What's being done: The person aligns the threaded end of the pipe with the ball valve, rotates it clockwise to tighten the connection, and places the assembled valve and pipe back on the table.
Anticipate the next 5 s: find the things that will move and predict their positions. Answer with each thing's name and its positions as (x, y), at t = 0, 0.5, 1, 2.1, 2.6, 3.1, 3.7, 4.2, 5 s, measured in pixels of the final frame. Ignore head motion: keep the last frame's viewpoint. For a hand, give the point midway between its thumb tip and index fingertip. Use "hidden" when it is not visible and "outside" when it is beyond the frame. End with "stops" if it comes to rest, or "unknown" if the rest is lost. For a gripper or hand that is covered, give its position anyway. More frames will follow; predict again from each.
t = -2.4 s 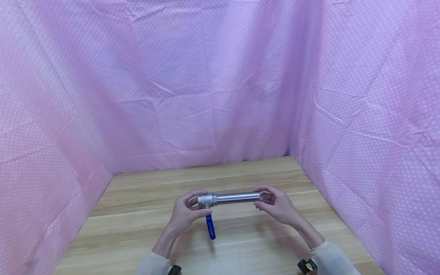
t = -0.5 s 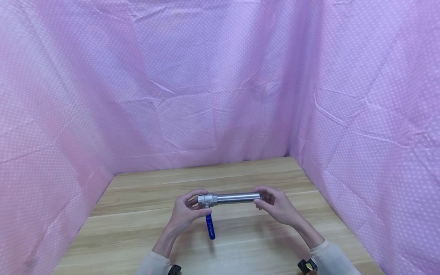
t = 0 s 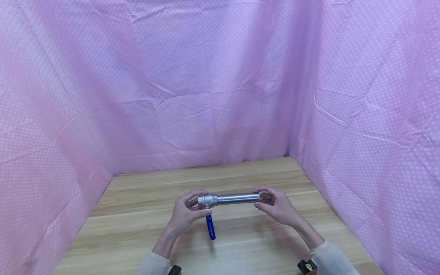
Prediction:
right hand: (253, 201) (253, 201) (253, 200) (253, 201) (253, 201) (254, 201) (252, 198) (249, 202) (246, 209)

